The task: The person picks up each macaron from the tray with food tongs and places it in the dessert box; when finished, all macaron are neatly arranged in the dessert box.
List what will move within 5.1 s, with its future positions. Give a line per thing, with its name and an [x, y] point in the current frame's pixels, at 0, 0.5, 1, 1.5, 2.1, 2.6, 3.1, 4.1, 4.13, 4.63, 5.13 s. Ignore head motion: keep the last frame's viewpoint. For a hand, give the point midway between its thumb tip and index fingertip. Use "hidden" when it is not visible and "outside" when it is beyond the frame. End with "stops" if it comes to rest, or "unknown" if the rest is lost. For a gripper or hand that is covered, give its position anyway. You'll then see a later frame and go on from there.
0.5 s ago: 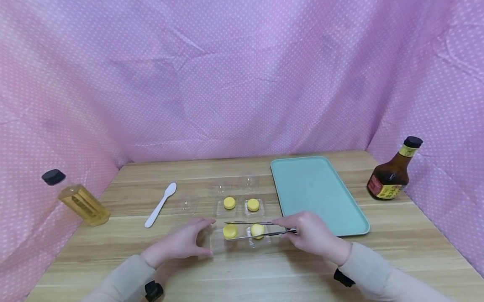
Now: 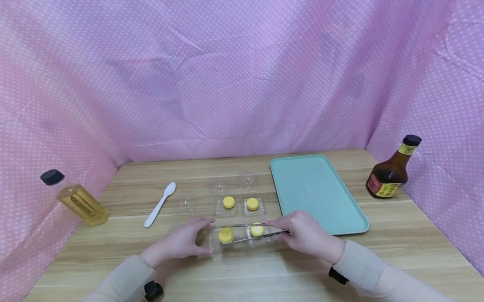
metal food tongs: [256, 231] [253, 232] [258, 232] [271, 222] [315, 192] [364, 193] [370, 198] stops
left hand: [211, 239] [211, 239] [211, 240] [211, 239] [212, 239] [211, 240] [212, 240] [211, 240] [211, 240] [211, 240] [202, 233]
right hand: [269, 232] [269, 231] [273, 230] [282, 225] [321, 204] [362, 195] [373, 200] [376, 203] [376, 203] [380, 202] unknown

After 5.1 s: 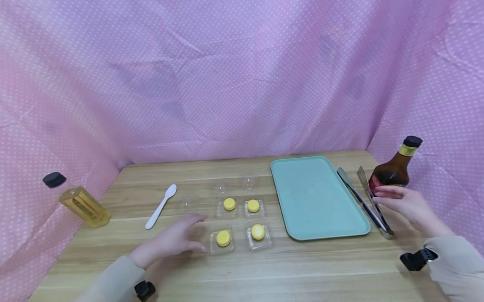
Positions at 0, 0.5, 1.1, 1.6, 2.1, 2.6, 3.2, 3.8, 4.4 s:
clear plastic dome lid: hidden [180, 240] [179, 241] [183, 241] [185, 242] [186, 236] [213, 222] [242, 227] [257, 230]
left hand: [202, 235] [179, 243] [175, 248] [178, 245] [180, 247] [183, 238] [207, 223] [237, 230] [249, 233]

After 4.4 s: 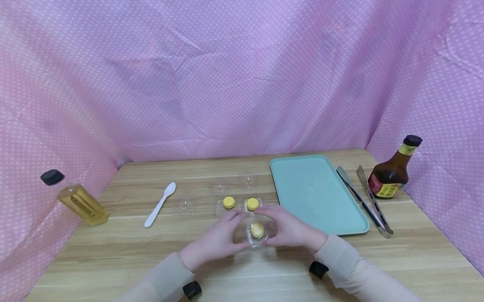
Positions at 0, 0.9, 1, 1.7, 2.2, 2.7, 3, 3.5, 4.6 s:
left hand: [249, 232] [252, 235] [253, 235] [253, 235] [249, 235] [248, 234] [249, 233] [250, 234] [210, 214]

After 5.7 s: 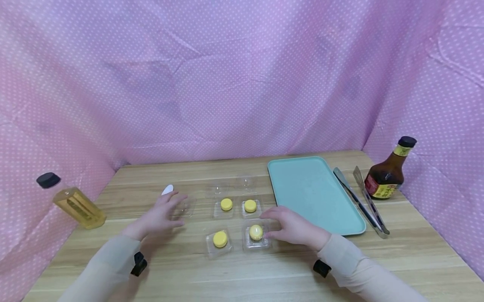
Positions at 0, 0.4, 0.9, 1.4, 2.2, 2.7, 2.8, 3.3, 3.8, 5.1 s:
clear plastic dome lid: [184, 207] [183, 208] [184, 209] [185, 211] [194, 214] [209, 228] [212, 229] [218, 236] [219, 238] [219, 241]
left hand: [182, 212] [185, 212] [184, 213] [185, 215] [192, 212] [206, 228] [207, 229] [212, 234] [211, 239] [209, 244]
right hand: [260, 229] [259, 231] [253, 229] [245, 227] [237, 222] [226, 229] [224, 230] [223, 238] stops

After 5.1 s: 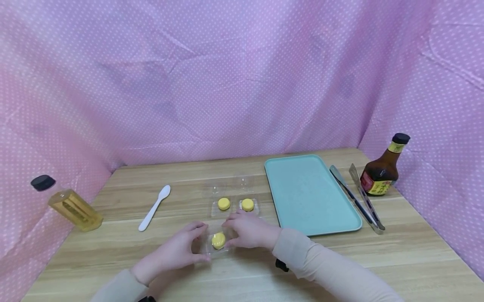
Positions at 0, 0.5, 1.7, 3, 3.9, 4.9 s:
left hand: [207, 244] [207, 245] [208, 236] [207, 238] [207, 234] [195, 190]
right hand: [221, 239] [221, 240] [221, 234] [220, 239] [222, 238] [234, 230]

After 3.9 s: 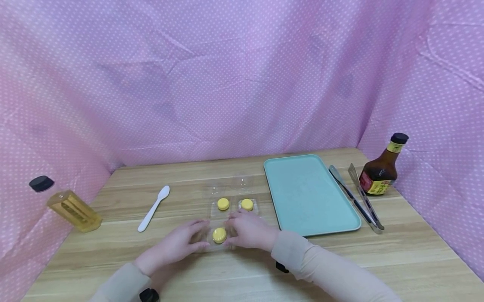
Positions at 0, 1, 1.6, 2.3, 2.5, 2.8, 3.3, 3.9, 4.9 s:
clear plastic dome lid: [216, 188] [216, 188] [216, 188] [214, 188] [211, 188] [206, 190] [204, 192] [203, 193] [214, 194]
left hand: [206, 234] [194, 190] [206, 185] [209, 190] [207, 190] [203, 190] [201, 194] [200, 195] [210, 195]
right hand: [221, 238] [233, 230] [241, 230] [246, 229] stops

